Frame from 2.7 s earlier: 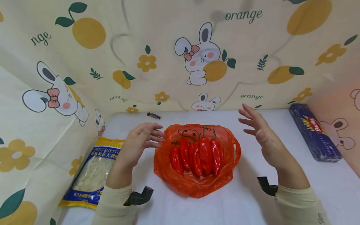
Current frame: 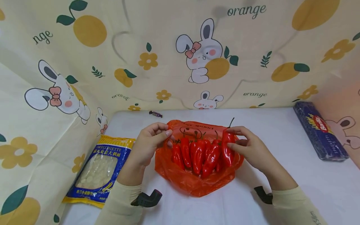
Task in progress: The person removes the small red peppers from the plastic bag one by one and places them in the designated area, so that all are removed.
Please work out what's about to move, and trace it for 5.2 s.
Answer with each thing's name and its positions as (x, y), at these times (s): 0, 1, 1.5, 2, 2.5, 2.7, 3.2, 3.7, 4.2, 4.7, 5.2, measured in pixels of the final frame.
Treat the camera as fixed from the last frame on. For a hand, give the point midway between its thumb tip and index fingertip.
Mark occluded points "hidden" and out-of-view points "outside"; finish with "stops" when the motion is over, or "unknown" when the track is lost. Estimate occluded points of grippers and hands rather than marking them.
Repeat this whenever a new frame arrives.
small red pepper: (228, 149) (253, 164) (247, 166) (245, 169) stops
small red pepper: (211, 161) (211, 161) (211, 161) (211, 161) (211, 161) (211, 161) (211, 161) (211, 161) (213, 163) (215, 159) (221, 152)
left hand: (174, 130) (174, 130) (173, 131) (173, 131) (173, 137) stops
right hand: (230, 138) (250, 153) (248, 152) (251, 148) (259, 138) (258, 135) (231, 142) (216, 151) (210, 154) (214, 149) (223, 142)

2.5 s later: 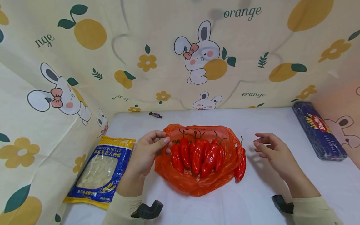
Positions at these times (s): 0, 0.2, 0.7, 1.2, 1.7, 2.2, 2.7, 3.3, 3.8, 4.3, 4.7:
small red pepper: (210, 161) (210, 161) (210, 161) (210, 161) (209, 161) (211, 158) (218, 151) (239, 140) (252, 143) (257, 159) (257, 160)
right hand: (257, 137) (256, 135) (229, 142) (215, 151) (209, 154) (213, 149) (222, 141) (242, 131) (254, 136) (257, 152) (259, 155)

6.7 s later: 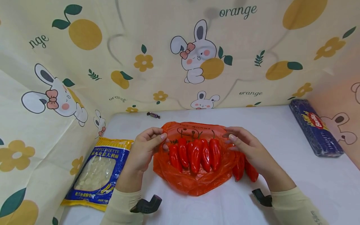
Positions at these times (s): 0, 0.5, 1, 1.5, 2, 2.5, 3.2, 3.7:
small red pepper: (215, 154) (215, 154) (215, 154) (213, 154) (211, 153) (211, 150) (225, 147) (254, 150)
right hand: (229, 134) (217, 142) (214, 148) (213, 155) (213, 150) (216, 147) (230, 143) (257, 145)

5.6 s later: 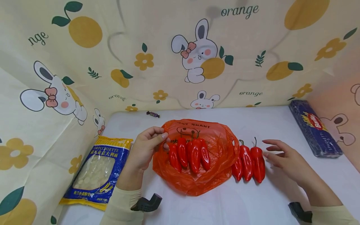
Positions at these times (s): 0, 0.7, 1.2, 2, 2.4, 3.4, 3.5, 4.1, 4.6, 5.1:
small red pepper: (195, 157) (195, 157) (195, 157) (195, 157) (195, 157) (195, 154) (195, 153) (203, 153) (218, 151) (236, 142)
right hand: (266, 146) (254, 132) (231, 136) (201, 141) (194, 149) (196, 150) (197, 149) (206, 151) (221, 149) (241, 136)

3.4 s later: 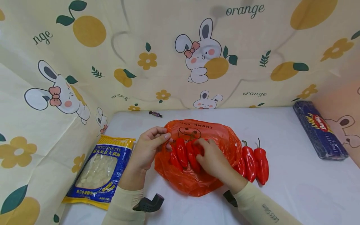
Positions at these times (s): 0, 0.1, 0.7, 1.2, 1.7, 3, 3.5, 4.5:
small red pepper: (198, 154) (199, 154) (206, 154) (223, 152) (241, 143) (278, 164) (278, 168) (274, 168)
right hand: (199, 150) (200, 150) (209, 152) (225, 150) (245, 137) (278, 153) (278, 157) (275, 140)

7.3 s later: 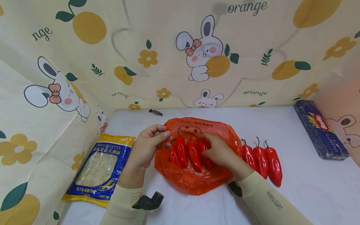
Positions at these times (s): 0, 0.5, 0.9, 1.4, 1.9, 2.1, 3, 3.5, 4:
small red pepper: (205, 153) (206, 149) (216, 150) (239, 153) (273, 152) (285, 155) (286, 167) stops
right hand: (203, 144) (206, 140) (216, 143) (240, 143) (273, 142) (284, 143) (288, 155) (290, 154) (300, 145)

